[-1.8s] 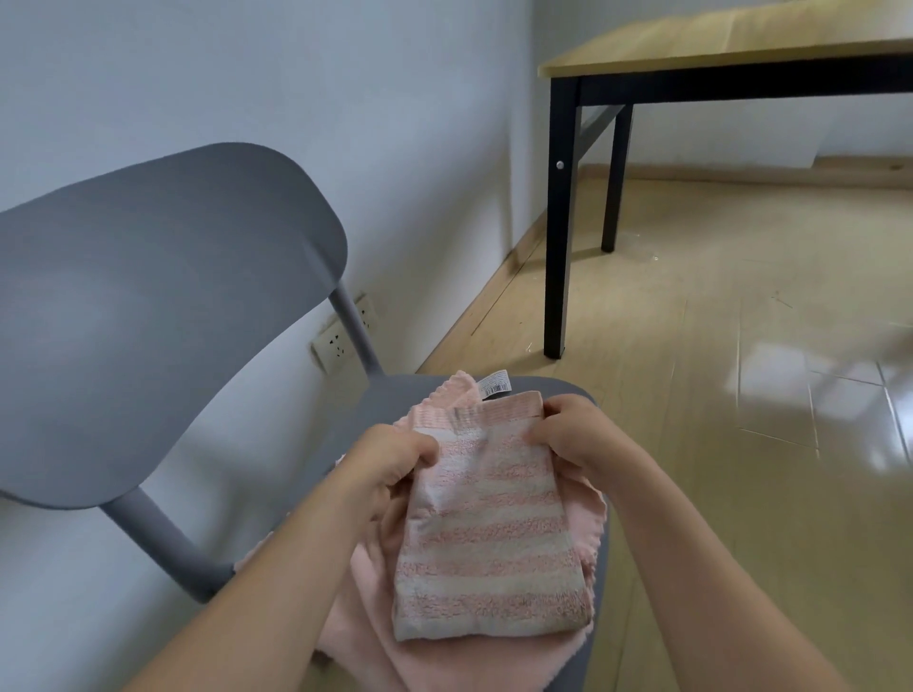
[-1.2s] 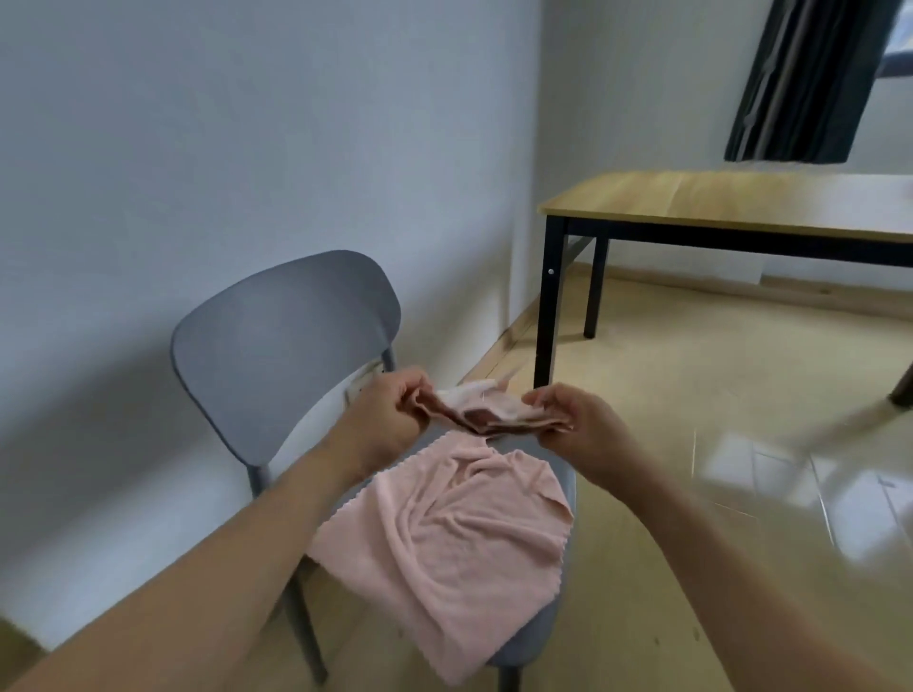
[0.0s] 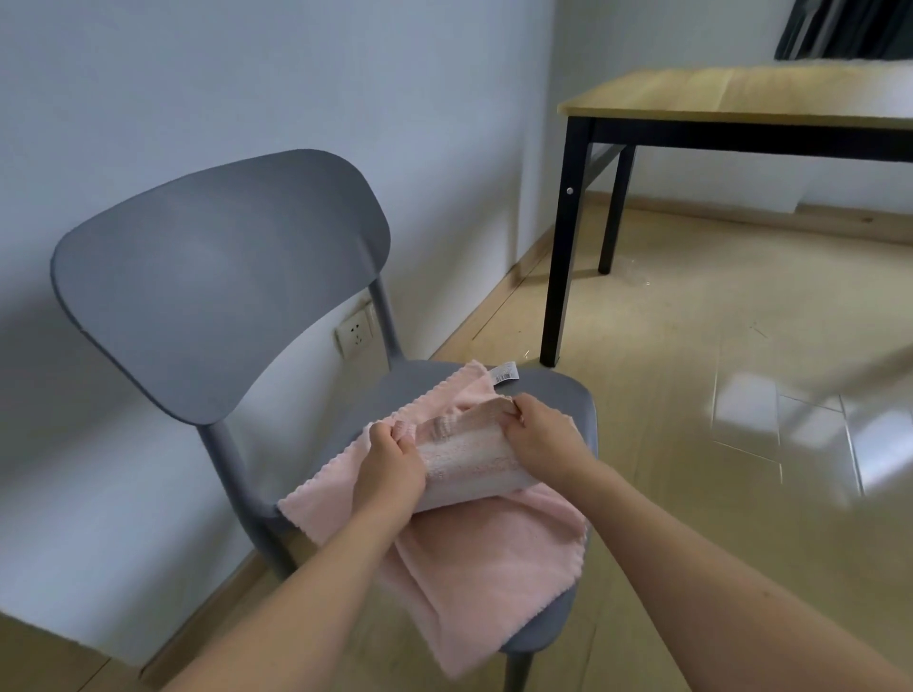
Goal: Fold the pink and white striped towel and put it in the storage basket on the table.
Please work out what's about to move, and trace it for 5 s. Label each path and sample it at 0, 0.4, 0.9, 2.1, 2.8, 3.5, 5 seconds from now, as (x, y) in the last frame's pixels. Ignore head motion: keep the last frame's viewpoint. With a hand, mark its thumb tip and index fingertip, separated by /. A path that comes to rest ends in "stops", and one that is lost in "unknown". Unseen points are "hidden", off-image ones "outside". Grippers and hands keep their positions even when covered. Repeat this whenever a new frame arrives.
pink and white striped towel: (468, 457) (469, 466) (473, 456) (483, 487) (510, 352) outside outside
left hand: (402, 420)/(398, 434) (402, 432)/(396, 443) (412, 421)/(411, 437) (430, 433)/(425, 446) (465, 292)/(457, 308) outside outside
right hand: (505, 405)/(515, 430) (522, 423)/(528, 411) (520, 399)/(517, 416) (528, 416)/(535, 433) (577, 313)/(573, 320) outside outside

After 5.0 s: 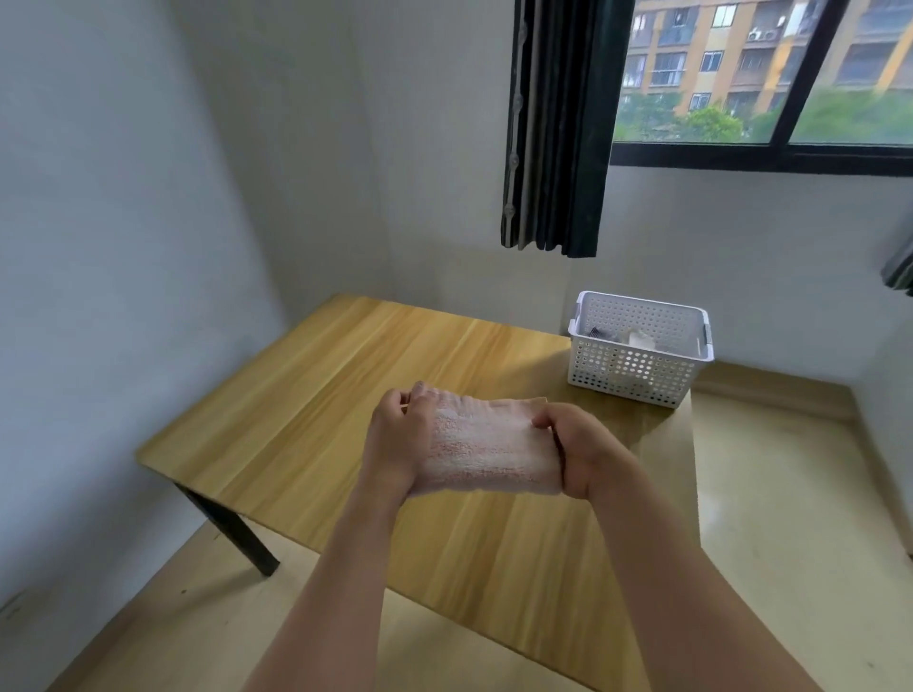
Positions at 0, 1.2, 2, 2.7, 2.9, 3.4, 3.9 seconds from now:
pink and white striped towel: (488, 447) (667, 328) (598, 334) (609, 329) stops
left hand: (424, 381)/(428, 409) (655, 313)/(658, 313) (601, 333)/(589, 329) (606, 328)/(597, 324) (641, 306)/(623, 297) (621, 303)/(601, 280) (552, 354)/(522, 320)
right hand: (530, 425)/(515, 423) (667, 293)/(651, 300) (608, 317)/(589, 298) (630, 305)/(619, 307) (652, 297)/(639, 291) (645, 295)/(628, 270) (605, 338)/(587, 299)

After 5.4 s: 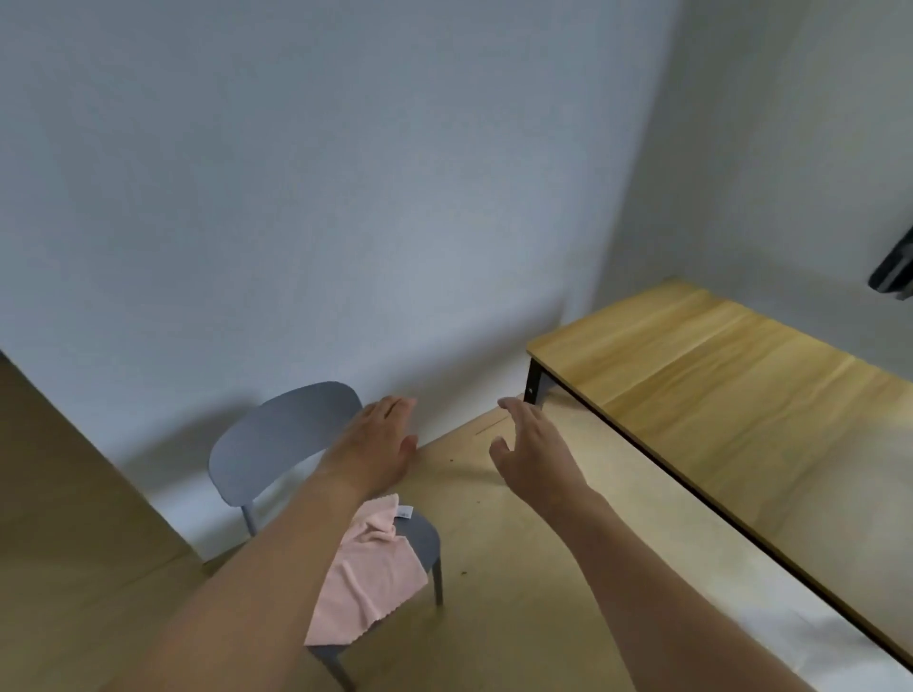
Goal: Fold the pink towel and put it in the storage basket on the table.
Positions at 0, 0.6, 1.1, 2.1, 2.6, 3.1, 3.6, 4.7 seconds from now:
plain pink towel: (365, 571) (365, 571) (346, 565) (259, 605) (176, 606) (187, 598) (188, 590) (185, 600)
left hand: (410, 433)/(411, 399) (290, 430)/(299, 415) (307, 510)/(304, 515) (230, 551)/(236, 555) (177, 528)/(152, 548) (143, 535)/(133, 549) (178, 549)/(172, 563) (192, 542)/(188, 558)
right hand: (497, 435)/(499, 396) (356, 430)/(368, 417) (382, 502)/(397, 503) (296, 527)/(289, 537) (211, 550)/(205, 554) (249, 542)/(246, 539) (241, 566)/(228, 567) (199, 557)/(225, 546)

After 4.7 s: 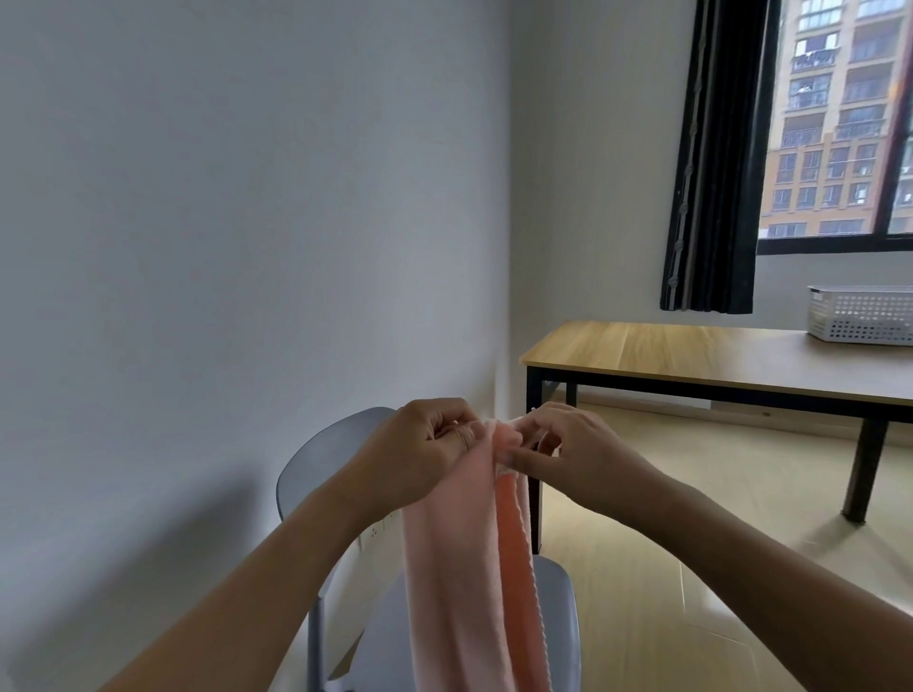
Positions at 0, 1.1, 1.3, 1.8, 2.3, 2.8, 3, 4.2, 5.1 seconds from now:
plain pink towel: (474, 564) (496, 545) (501, 561) (505, 536) (506, 538) outside outside (501, 681) (502, 678)
left hand: (481, 421)/(482, 449) (421, 442)/(423, 454) (440, 428)/(426, 454) (444, 421)/(448, 423) (451, 522)/(442, 530) outside (445, 644)/(445, 652) (456, 623)/(460, 642) outside
right hand: (493, 447)/(500, 442) (568, 433)/(568, 440) (576, 437)/(572, 452) (556, 404)/(554, 409) (565, 502)/(562, 510) (575, 675)/(578, 686) (547, 618)/(549, 630) (522, 615)/(529, 626) outside

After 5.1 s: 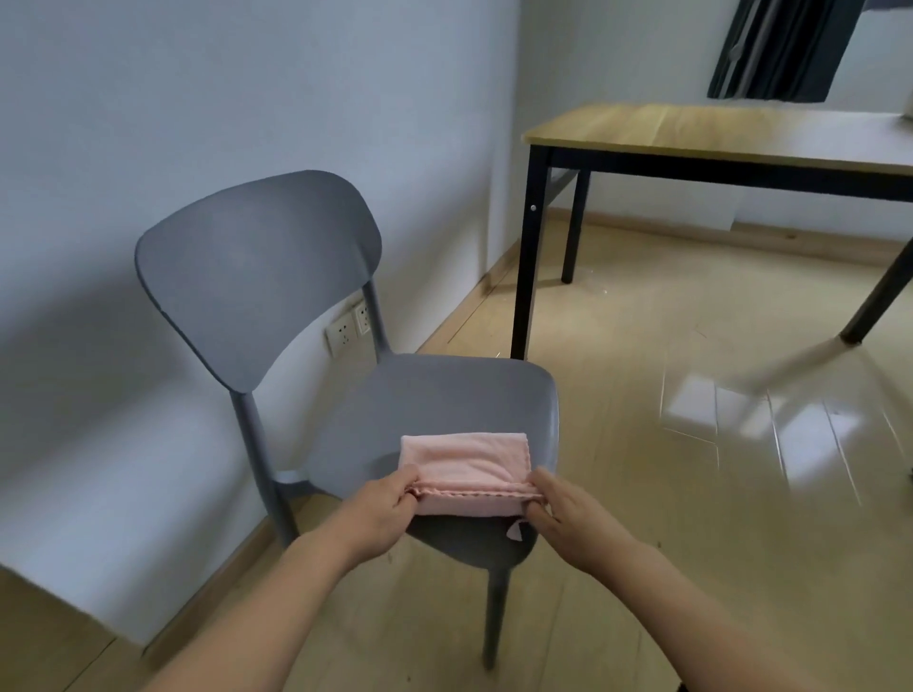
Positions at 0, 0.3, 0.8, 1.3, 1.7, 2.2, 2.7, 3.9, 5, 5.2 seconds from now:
plain pink towel: (468, 475) (466, 466) (465, 459) (468, 460) (486, 460) (533, 420) (562, 292) outside outside outside
left hand: (416, 489)/(429, 491) (412, 455)/(423, 458) (409, 431)/(396, 445) (411, 431)/(409, 442) (428, 425)/(430, 438) (470, 374)/(478, 391) (504, 245)/(504, 272) outside outside outside
right hand: (521, 494)/(525, 505) (519, 446)/(531, 459) (521, 431)/(526, 445) (523, 437)/(525, 447) (546, 434)/(541, 445) (584, 375)/(576, 402) (609, 253)/(603, 278) outside outside outside

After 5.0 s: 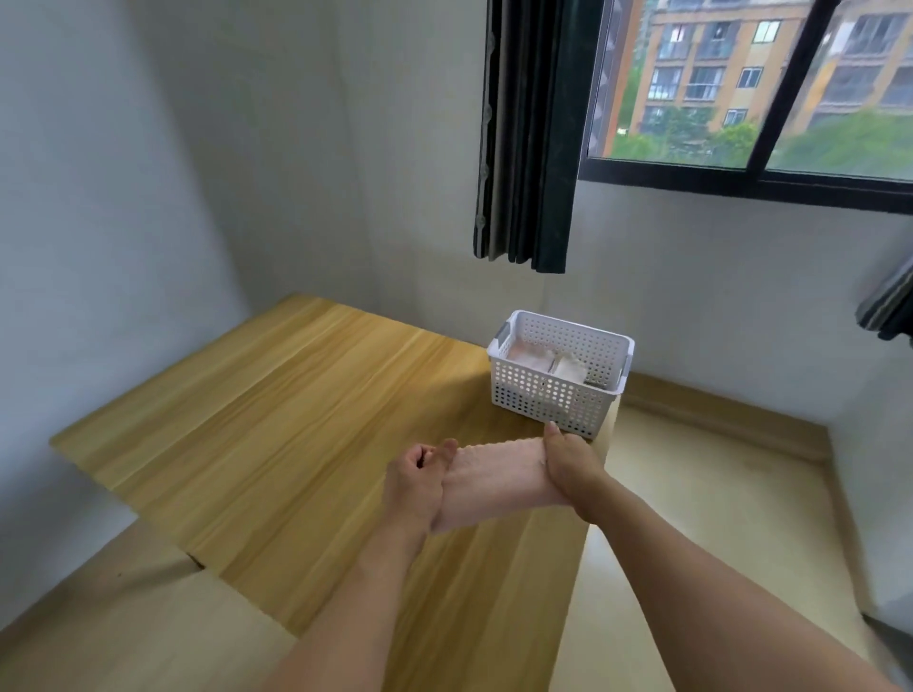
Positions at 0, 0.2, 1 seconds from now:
plain pink towel: (496, 481) (529, 449) (598, 349)
left hand: (451, 439)/(449, 470) (493, 428)/(477, 449) (579, 346)/(576, 353)
right hand: (553, 421)/(549, 440) (554, 392)/(556, 396) (601, 311)/(597, 319)

